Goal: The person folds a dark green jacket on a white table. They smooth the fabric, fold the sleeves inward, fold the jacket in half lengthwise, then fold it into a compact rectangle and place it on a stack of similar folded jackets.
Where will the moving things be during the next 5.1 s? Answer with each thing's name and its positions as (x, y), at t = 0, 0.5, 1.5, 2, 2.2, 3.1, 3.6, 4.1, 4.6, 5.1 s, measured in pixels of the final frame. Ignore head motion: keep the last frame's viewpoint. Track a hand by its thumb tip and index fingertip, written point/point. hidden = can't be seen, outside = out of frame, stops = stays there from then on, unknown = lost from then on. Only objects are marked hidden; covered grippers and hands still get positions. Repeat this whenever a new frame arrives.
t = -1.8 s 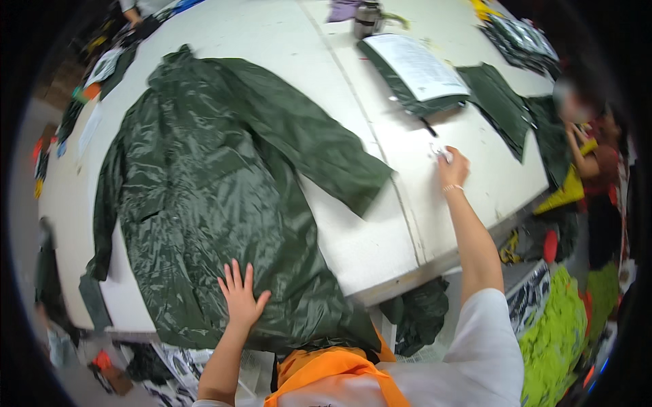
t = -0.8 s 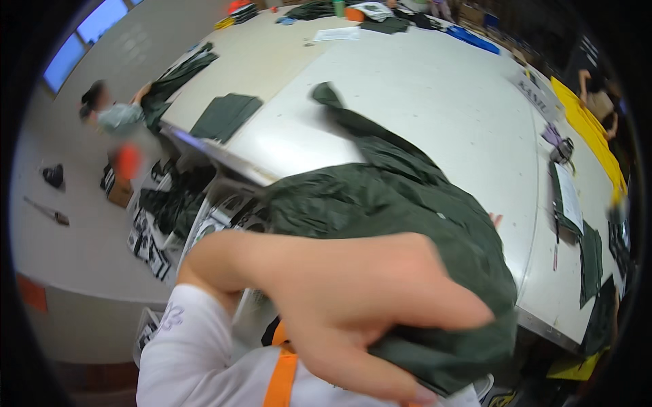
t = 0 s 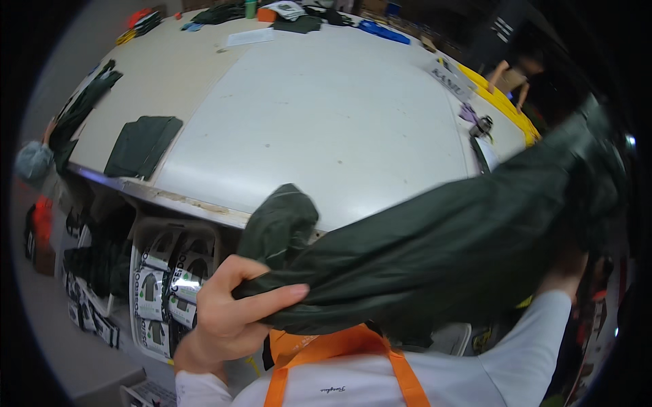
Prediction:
dark green rain jacket: (428, 254) (308, 160) (277, 155) (263, 151) (263, 151) (340, 184) (308, 179) (292, 166) (302, 178) (302, 176)
left hand: (281, 309)/(301, 286) (241, 237)/(220, 215) (198, 257)/(193, 261) (179, 234)/(167, 235) (207, 186)/(198, 168) (156, 219)/(153, 227) (146, 226)/(151, 234) (164, 126)/(166, 127) (181, 172)/(168, 176) (185, 167)/(170, 170)
right hand: (578, 196)/(586, 189) (325, 144)/(324, 126) (352, 139)/(360, 123) (329, 167)/(334, 146) (324, 199)/(330, 177) (438, 264)/(442, 269) (449, 276)/(450, 273) (452, 166)/(458, 158) (394, 184)/(396, 168) (219, 231)/(225, 232)

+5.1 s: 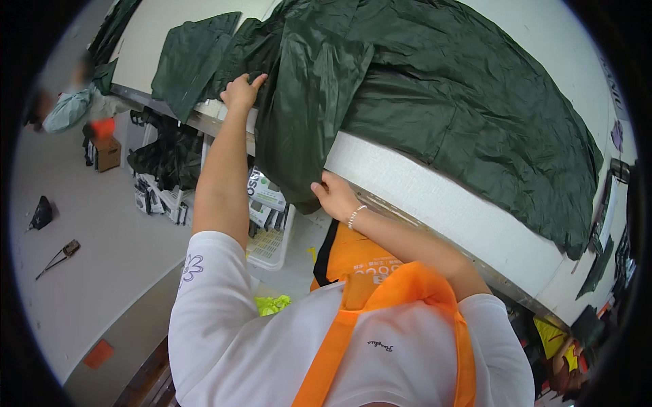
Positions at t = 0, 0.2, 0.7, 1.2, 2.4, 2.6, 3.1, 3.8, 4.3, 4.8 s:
dark green rain jacket: (428, 97) (434, 106) (458, 97) (458, 97) (445, 145) (464, 147) (436, 165) (404, 143) (385, 113) (391, 118)
left hand: (265, 77)/(244, 77) (264, 80)/(244, 80) (295, 73)/(300, 45) (370, 84)/(376, 47) outside outside (287, 135)/(270, 120) (288, 117)/(263, 101) (315, 140)/(296, 128) (284, 108)/(276, 94)
right hand: (313, 187)/(320, 184) (439, 175)/(440, 179) (556, 183)/(566, 187) (547, 170)/(559, 162) (575, 161)/(573, 151) (595, 211)/(600, 197) (521, 265)/(531, 251) (466, 163)/(476, 169) outside unknown

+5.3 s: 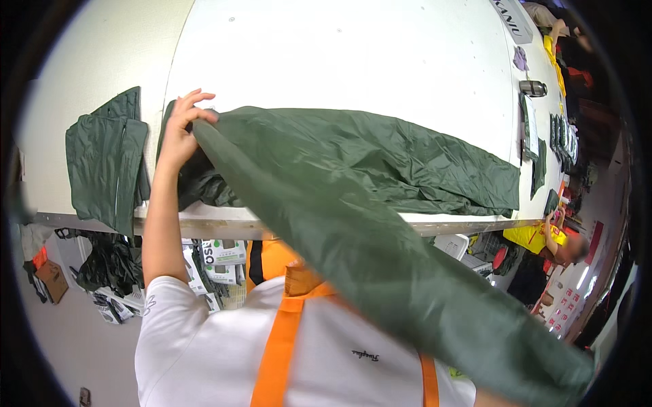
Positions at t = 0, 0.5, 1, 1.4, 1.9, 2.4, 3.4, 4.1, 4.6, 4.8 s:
dark green rain jacket: (351, 173) (357, 168) (396, 185) (396, 185) (396, 185) (454, 171) (427, 164) (389, 147) (298, 122) (271, 129)
left hand: (208, 123)/(211, 110) (220, 155)/(203, 141) (300, 150)/(271, 111) (276, 174)/(246, 147) (292, 126)/(289, 88) (422, 181)/(437, 155) (419, 176)/(426, 147) (428, 154)/(432, 137) (392, 146)/(398, 133) (374, 148)/(381, 135)
right hand: (577, 377)/(585, 363) (480, 159)/(493, 154) (443, 171)/(453, 153) (452, 177)/(461, 160) (445, 170)/(460, 156) (496, 208)/(489, 210) (490, 211)/(488, 214) (538, 184)/(533, 173) (217, 180)/(212, 114) (330, 82)/(318, 63)

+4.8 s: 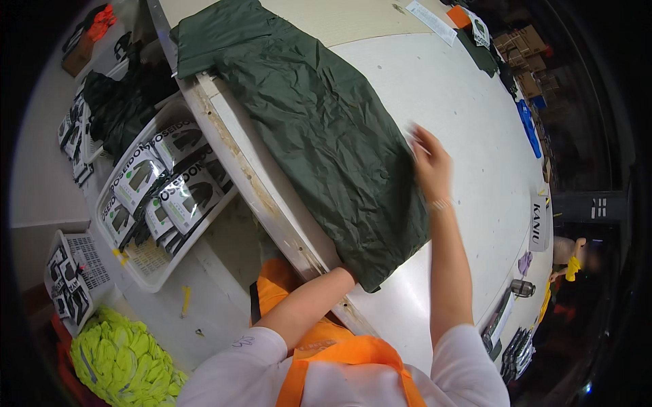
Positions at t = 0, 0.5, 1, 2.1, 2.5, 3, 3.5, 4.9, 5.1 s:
dark green rain jacket: (331, 153) (358, 169) (357, 175) (340, 134) (345, 112) (350, 122) (364, 134) (354, 171) (354, 171)
left hand: (382, 235)/(392, 234) (378, 253)/(382, 255) (374, 293)/(362, 297) (288, 99)/(279, 103) (293, 80)/(280, 71) (295, 92)/(302, 91) (277, 84)/(299, 111) (310, 109)/(319, 90) (333, 124)/(348, 98)
right hand: (413, 142)/(415, 126) (439, 230)/(439, 238) (394, 225)/(409, 203) (367, 92)/(368, 103) (379, 75)/(381, 82) (382, 92)/(373, 71) (398, 74)/(397, 86) (336, 106)/(345, 85) (343, 88)/(348, 79)

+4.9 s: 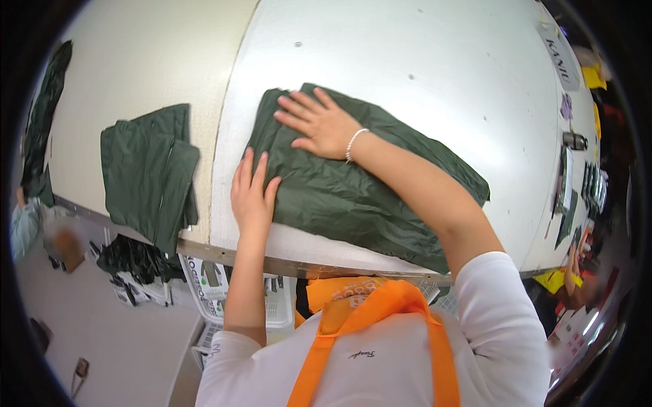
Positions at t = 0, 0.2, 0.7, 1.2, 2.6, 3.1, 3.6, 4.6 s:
dark green rain jacket: (362, 183) (362, 183) (362, 183) (367, 172) (371, 182) (373, 190) (428, 190) (391, 215)
left hand: (277, 179)/(265, 156) (313, 183)/(299, 149) (321, 173)/(307, 140) (406, 189)/(405, 158) (322, 223)/(322, 220) (333, 170)/(312, 167) (404, 261)/(398, 239) (378, 233)/(369, 206)
right hand: (293, 144)/(278, 113) (282, 127)/(274, 105) (443, 133)/(451, 116) (459, 227)/(475, 207) (424, 195)/(429, 191) (426, 141)/(410, 143) (499, 221)/(515, 193) (416, 236)/(440, 210)

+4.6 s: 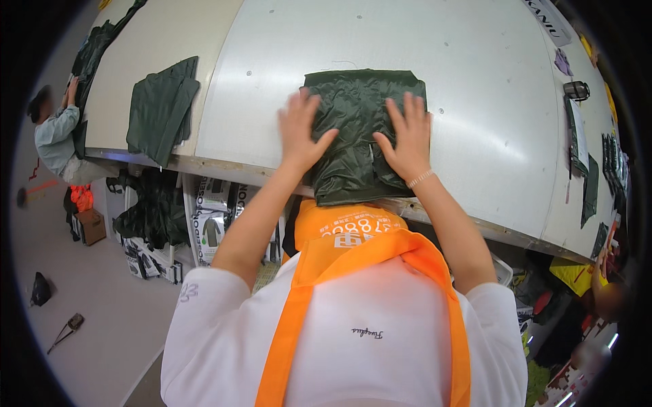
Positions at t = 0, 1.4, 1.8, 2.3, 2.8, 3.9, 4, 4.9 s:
dark green rain jacket: (362, 134) (291, 94) (287, 101) (427, 133) (362, 171) (366, 128) (370, 131) (379, 149)
dark green zippered pouch: (161, 112) (161, 112) (160, 113) (305, 102) (317, 84) (308, 73) (313, 68) (316, 73)
left hand: (335, 131)/(316, 97) (292, 161)/(295, 140) (191, 130)/(180, 118) (336, 132)/(335, 116) (324, 106)/(326, 105) (340, 158)/(328, 156) (340, 143)/(328, 141) (373, 128)/(376, 124)
right hand: (376, 135)/(392, 99) (282, 140)/(302, 106) (290, 130)/(289, 108) (425, 148)/(433, 136) (393, 219)/(372, 179) (357, 130)/(361, 102) (358, 131)/(362, 101) (352, 125)/(353, 112)

